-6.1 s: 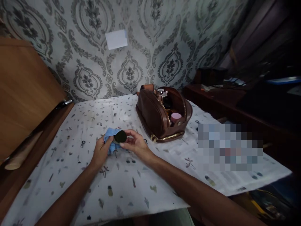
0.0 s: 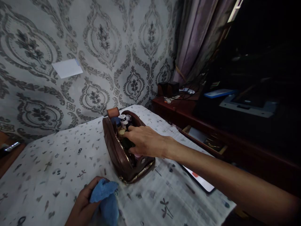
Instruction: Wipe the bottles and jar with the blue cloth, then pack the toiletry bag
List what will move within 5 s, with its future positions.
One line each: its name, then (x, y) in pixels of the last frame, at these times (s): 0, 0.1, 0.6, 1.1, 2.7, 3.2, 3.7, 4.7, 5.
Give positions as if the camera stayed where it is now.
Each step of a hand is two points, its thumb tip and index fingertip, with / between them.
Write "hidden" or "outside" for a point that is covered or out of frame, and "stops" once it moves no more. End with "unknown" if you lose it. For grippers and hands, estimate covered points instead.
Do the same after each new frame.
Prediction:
blue cloth: (107, 198) (106, 198) (97, 186) (77, 211) hidden hidden (21, 210) stops
left hand: (106, 192)/(107, 181) (105, 193)/(107, 182) (95, 182)/(98, 170) (80, 210)/(85, 189) unknown
right hand: (132, 149)/(127, 141) (132, 149)/(126, 141) (108, 175)/(100, 164) (88, 202)/(93, 212) outside/(50, 216) (61, 225)/(56, 224) outside/(72, 224) (130, 133)/(127, 120) (143, 130)/(133, 121)

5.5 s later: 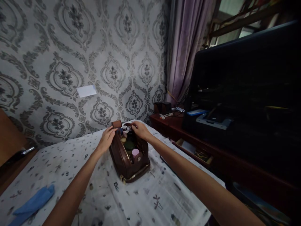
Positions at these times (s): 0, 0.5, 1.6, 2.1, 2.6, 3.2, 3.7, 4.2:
small pink bottle: (125, 132) (125, 132) (125, 131) (128, 126) (130, 128) (127, 132) (124, 136) (124, 137)
left hand: (114, 131)/(118, 130) (115, 121)/(114, 132) (122, 127)/(121, 131) (120, 127)/(120, 130) (121, 127)/(121, 131) (121, 125)/(121, 128) stops
right hand: (132, 126)/(129, 125) (123, 128)/(121, 129) (123, 128)/(124, 127) (128, 118)/(128, 118) (131, 126)/(133, 125) (128, 138)/(128, 134) (123, 141)/(125, 139) (125, 141)/(124, 143)

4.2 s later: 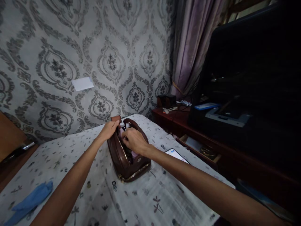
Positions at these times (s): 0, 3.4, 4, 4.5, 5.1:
left hand: (120, 120)/(121, 129) (117, 115)/(116, 116) (118, 117)/(118, 116) (120, 120)/(123, 113) (120, 125)/(125, 118)
right hand: (123, 138)/(122, 140) (120, 112)/(122, 114) (122, 115)/(123, 115) (125, 111)/(124, 110) (130, 131)/(125, 124)

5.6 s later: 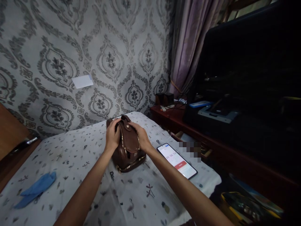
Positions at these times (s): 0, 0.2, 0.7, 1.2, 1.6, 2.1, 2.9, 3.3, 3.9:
left hand: (119, 125)/(122, 120) (118, 124)/(121, 119) (133, 150)/(121, 130) (130, 149)/(123, 132) (127, 149)/(125, 133) (128, 153)/(124, 132) (114, 122)/(113, 115) (114, 121)/(121, 115) (113, 119)/(117, 113)
right hand: (130, 132)/(125, 123) (130, 132)/(125, 123) (131, 134)/(126, 125) (131, 136)/(131, 127) (141, 133)/(134, 128) (121, 148)/(130, 126) (119, 148)/(129, 126) (119, 148)/(128, 126) (119, 145)/(127, 126)

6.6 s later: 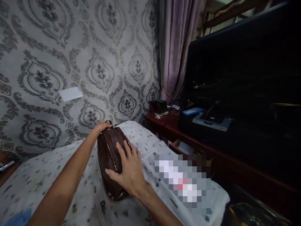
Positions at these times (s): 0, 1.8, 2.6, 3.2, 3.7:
left hand: (114, 125)/(109, 126) (107, 126)/(104, 127) (113, 125)/(111, 127) (114, 124)/(112, 127) (104, 129)/(100, 132)
right hand: (105, 171)/(116, 144) (108, 168)/(117, 145) (113, 164)/(119, 145) stops

